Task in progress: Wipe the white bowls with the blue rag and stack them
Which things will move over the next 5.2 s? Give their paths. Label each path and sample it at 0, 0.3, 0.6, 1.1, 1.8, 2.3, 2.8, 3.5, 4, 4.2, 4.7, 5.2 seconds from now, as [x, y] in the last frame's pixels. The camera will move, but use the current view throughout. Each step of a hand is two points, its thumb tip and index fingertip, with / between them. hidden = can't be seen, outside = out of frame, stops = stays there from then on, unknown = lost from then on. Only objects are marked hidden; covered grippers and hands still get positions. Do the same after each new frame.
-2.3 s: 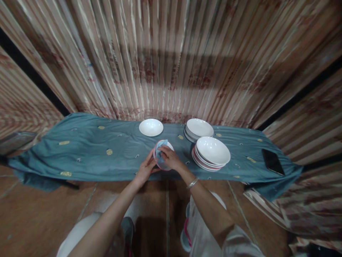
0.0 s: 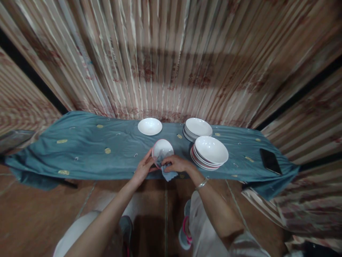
white bowl with red rim and flowers: [162, 153] [162, 154] [163, 154] [162, 154] [162, 153] [159, 152] [155, 152] [153, 151] [153, 148] [154, 149] [155, 150] [150, 153]
light blue rag: [168, 172] [172, 167] [169, 156] [159, 153] [165, 161] [171, 142] [170, 146] [169, 145] [165, 147] [150, 147] [148, 148] [152, 145]
left hand: [157, 157]/[153, 147] [156, 156]/[153, 148] [157, 156]/[154, 147] [156, 157]/[153, 148] [156, 156]/[153, 148] [149, 154]/[150, 150] [146, 157]/[140, 148] [157, 162]/[162, 163] [150, 145]/[150, 148] [150, 147]/[150, 149] [146, 150]/[149, 153] [146, 149]/[149, 151]
right hand: [165, 172]/[161, 168] [171, 167]/[165, 164] [171, 159]/[166, 156] [157, 154]/[153, 149] [168, 164]/[163, 164] [174, 148]/[170, 149] [170, 144]/[168, 143] [170, 141]/[168, 140] [165, 142]/[162, 140] [154, 153]/[148, 143] [147, 157]/[141, 147] [153, 148]/[151, 139]

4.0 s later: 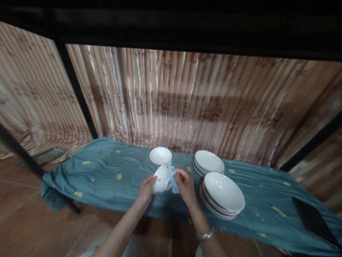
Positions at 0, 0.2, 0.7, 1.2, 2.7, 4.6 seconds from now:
light blue rag: [174, 180] [160, 178] [158, 179] [161, 176] [170, 181] hidden
left hand: [160, 176]/[160, 178] [159, 179]/[159, 180] [156, 180]/[158, 185] [156, 179]/[158, 182] [155, 179]/[157, 181] [146, 176]/[153, 173]
right hand: [174, 174]/[171, 172] [162, 185]/[158, 173] [155, 189]/[152, 177] [163, 179]/[161, 169] [173, 172]/[171, 166] unknown

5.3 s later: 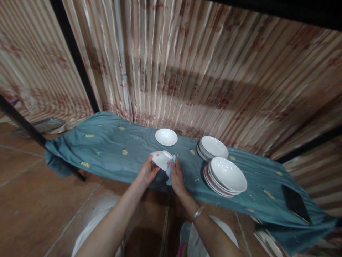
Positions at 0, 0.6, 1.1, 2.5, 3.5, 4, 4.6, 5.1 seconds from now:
white bowl with red rim and flowers: [162, 160] [165, 160] [171, 159] [175, 166] [167, 165] [164, 162] [166, 161] [174, 165]
light blue rag: [170, 171] [166, 169] [168, 167] [180, 163] [173, 168] [168, 170] [166, 169] [171, 165]
left hand: [153, 156]/[158, 152] [161, 156]/[162, 155] [170, 160]/[171, 157] [172, 165]/[173, 163] [163, 160]/[163, 161] [158, 160]/[160, 158] [163, 160]/[164, 159] [171, 165]/[174, 162]
right hand: [173, 162]/[173, 157] [167, 169]/[166, 156] [170, 163]/[169, 152] [183, 156]/[178, 151] [179, 162]/[177, 159] [169, 168]/[176, 159] [167, 172]/[167, 158] [171, 167]/[167, 156]

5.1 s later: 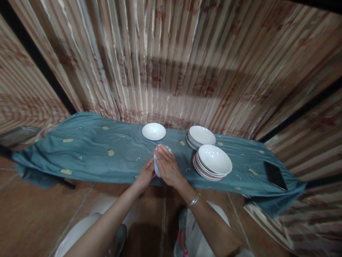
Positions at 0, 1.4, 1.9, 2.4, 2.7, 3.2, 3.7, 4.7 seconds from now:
white bowl with red rim and flowers: [162, 158] [163, 160] [158, 156] [152, 153] [153, 152] [157, 152] [164, 155] [161, 156]
light blue rag: [158, 159] [174, 158] [172, 157] [164, 158] [158, 159] [157, 159] [165, 153] [170, 156]
left hand: [158, 159]/[162, 156] [159, 159]/[161, 159] [149, 152]/[149, 151] [146, 152]/[146, 150] [152, 152]/[151, 152] [157, 155]/[158, 154] [165, 160]/[168, 159] [158, 156]/[160, 155]
right hand: [158, 161]/[153, 151] [171, 147]/[171, 154] [170, 148]/[169, 154] unknown

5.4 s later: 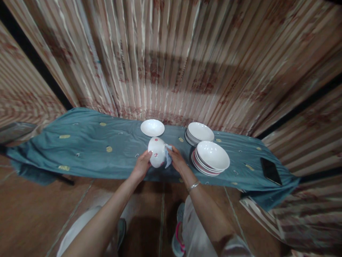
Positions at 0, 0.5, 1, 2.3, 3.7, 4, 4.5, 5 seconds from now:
white bowl with red rim and flowers: [158, 152] [158, 153] [157, 152] [164, 154] [154, 151] [154, 151] [157, 152] [165, 154]
light blue rag: [168, 158] [168, 154] hidden [171, 151] hidden [159, 158] [160, 157] [170, 154]
left hand: [155, 151]/[156, 150] [156, 152]/[158, 151] [154, 151]/[154, 151] [160, 157]/[163, 156] [150, 150]/[151, 149] [152, 151]/[153, 150] [156, 154]/[158, 152] [163, 159]/[167, 157]

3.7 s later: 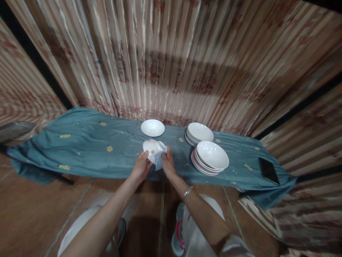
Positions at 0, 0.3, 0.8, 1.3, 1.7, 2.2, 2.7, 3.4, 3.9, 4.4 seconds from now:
white bowl with red rim and flowers: [155, 151] [155, 150] [158, 152] [165, 154] [167, 154] [166, 156] [166, 155] [156, 151] [156, 146] [158, 145]
light blue rag: hidden [159, 158] [160, 156] [170, 153] [171, 152] [167, 151] [175, 152] [169, 154] [165, 153] [165, 153]
left hand: [150, 149]/[152, 148] [152, 150]/[154, 149] [157, 153]/[159, 151] [164, 158]/[167, 157] [163, 160]/[168, 159] [163, 160]/[167, 161] [161, 161]/[165, 161] [149, 149]/[148, 148] [155, 147]/[156, 147] [161, 156]/[165, 157]

